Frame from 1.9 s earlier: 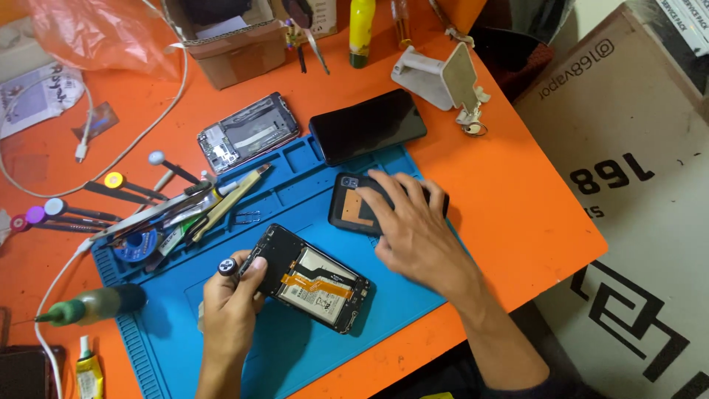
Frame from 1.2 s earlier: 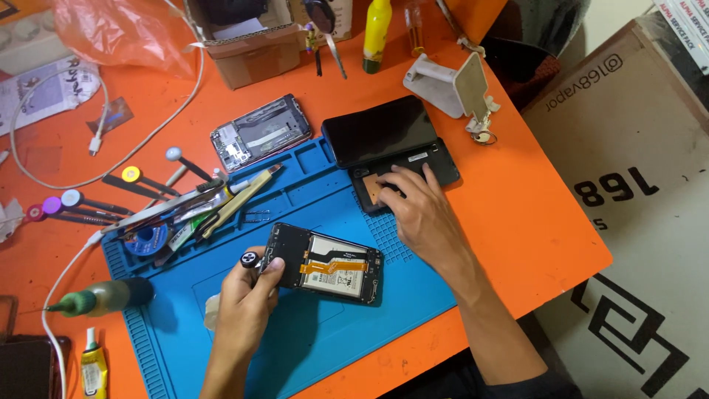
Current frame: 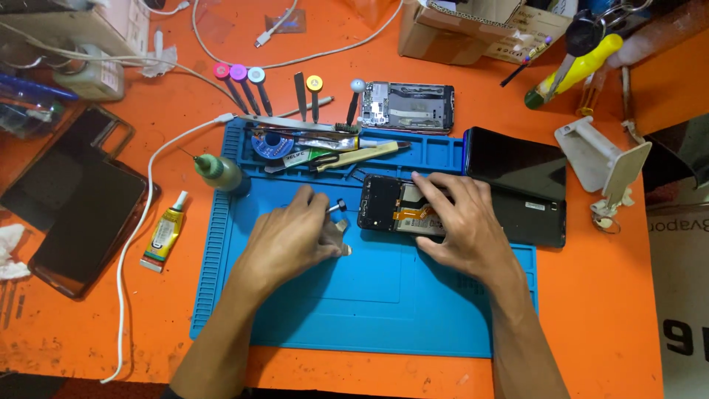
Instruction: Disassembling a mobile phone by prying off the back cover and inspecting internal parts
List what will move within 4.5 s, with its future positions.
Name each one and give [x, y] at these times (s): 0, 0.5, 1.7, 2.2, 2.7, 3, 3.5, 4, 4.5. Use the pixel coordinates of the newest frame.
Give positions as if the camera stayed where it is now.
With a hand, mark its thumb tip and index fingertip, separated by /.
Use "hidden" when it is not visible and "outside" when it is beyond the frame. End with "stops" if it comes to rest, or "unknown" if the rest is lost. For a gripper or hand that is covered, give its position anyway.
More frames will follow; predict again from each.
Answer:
opened phone with exposed battery: [412, 205] [393, 218] stops
black precision screwdriver: [332, 209] [311, 190] [325, 183] [331, 178] [334, 180] [335, 182] stops
crumpled whitish wipe: [336, 236] hidden hidden [268, 206] stops
left hand: [333, 249]/[321, 219] [318, 191]/[318, 178] [329, 183]/[297, 126] [336, 180]/[318, 142] [353, 191]/[360, 165] [343, 197]/[364, 176] [355, 185]/[347, 163] [344, 198]/[361, 166] [343, 191]/[340, 160]
right hand: [421, 238]/[414, 176] [398, 252]/[392, 193] [397, 250]/[389, 203] stops

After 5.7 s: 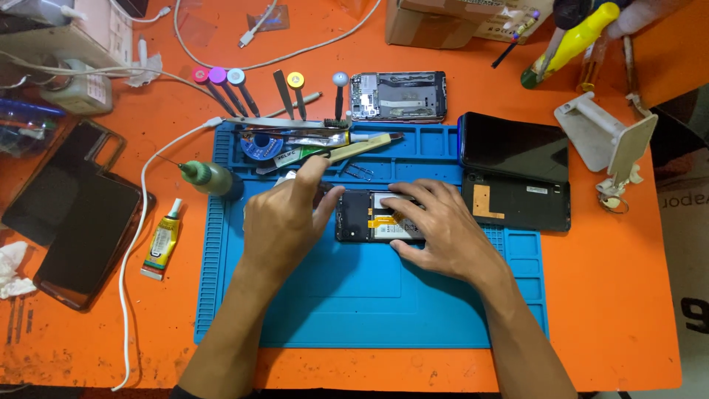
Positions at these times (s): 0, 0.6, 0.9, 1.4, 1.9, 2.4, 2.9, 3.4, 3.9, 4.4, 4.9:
black precision screwdriver: [326, 186] [323, 187] [325, 189] [323, 188] [321, 187] [305, 188] [330, 193] [318, 189] [313, 183] stops
left hand: [335, 190]/[326, 163] [333, 189]/[328, 158] [332, 193]/[332, 160] [332, 193]/[338, 162] [333, 188]/[327, 157] [328, 181]/[303, 157] [348, 194]/[313, 163] [342, 191]/[313, 157] [330, 183]/[306, 151] stops
right hand: [397, 244]/[384, 204] [396, 244]/[384, 203] [396, 244]/[385, 202] [396, 244]/[384, 203] [394, 244]/[384, 203] [386, 218]/[383, 198] [385, 209]/[381, 207] [413, 172]/[410, 171] [405, 193]/[408, 191] stops

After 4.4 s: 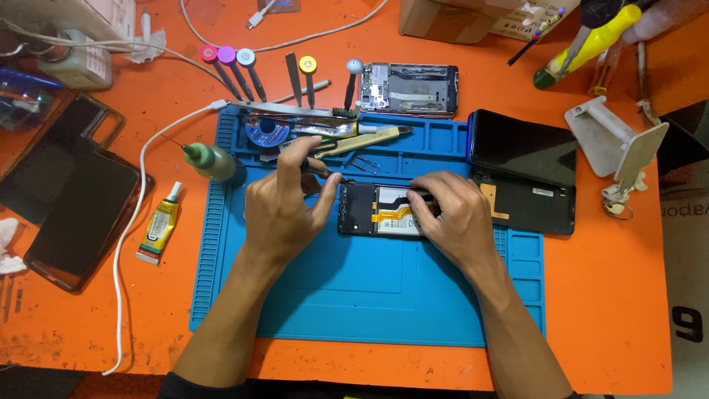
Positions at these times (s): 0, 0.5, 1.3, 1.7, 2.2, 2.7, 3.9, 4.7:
black precision screwdriver: [321, 172] [322, 171] [318, 174] [319, 174] [323, 180] hidden [337, 186] [328, 186]
left hand: [336, 173]/[319, 138] [337, 174]/[319, 138] [334, 174]/[317, 139] [334, 173]/[316, 135] [333, 175]/[328, 145] [345, 197]/[367, 167] [337, 192]/[354, 154] [346, 180]/[327, 170]

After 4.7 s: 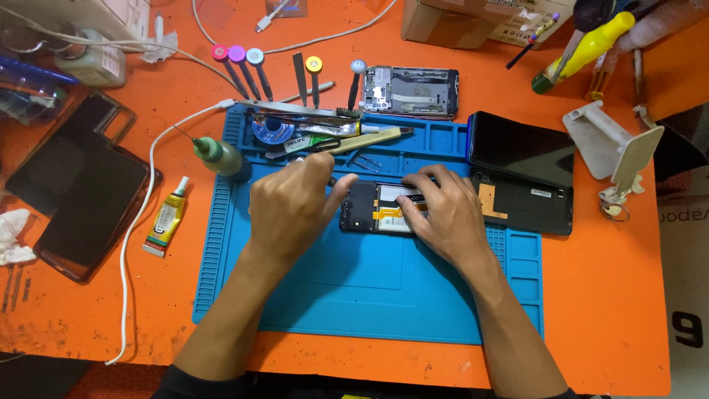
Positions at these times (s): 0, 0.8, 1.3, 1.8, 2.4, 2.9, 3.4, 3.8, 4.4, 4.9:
left hand: [348, 176]/[331, 166] [341, 195]/[353, 176] [349, 185]/[338, 167] [339, 190]/[349, 162] [347, 188]/[343, 161] [346, 182]/[338, 161] [343, 170]/[323, 149] [366, 186]/[340, 161] [357, 186]/[334, 159] [341, 174]/[323, 150]
right hand: [401, 198]/[405, 183] [401, 200]/[404, 183] [401, 201]/[405, 183] [402, 202]/[405, 184] [402, 202]/[404, 185] [401, 202]/[405, 184] [401, 199]/[403, 183] [381, 211]/[378, 200] [430, 171]/[425, 167] [420, 177]/[412, 166]

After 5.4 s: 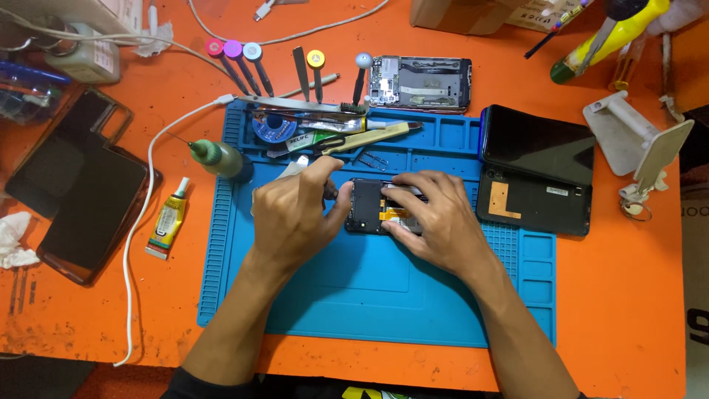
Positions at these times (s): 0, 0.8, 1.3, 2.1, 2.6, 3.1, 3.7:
black precision screwdriver: [330, 193] [339, 195] [344, 196] [337, 195] stops
left hand: [349, 180]/[340, 160] [364, 195]/[343, 192] [357, 205]/[362, 174] [346, 198]/[346, 176] [347, 198]/[344, 175] [347, 199]/[345, 178] [353, 199]/[342, 181]

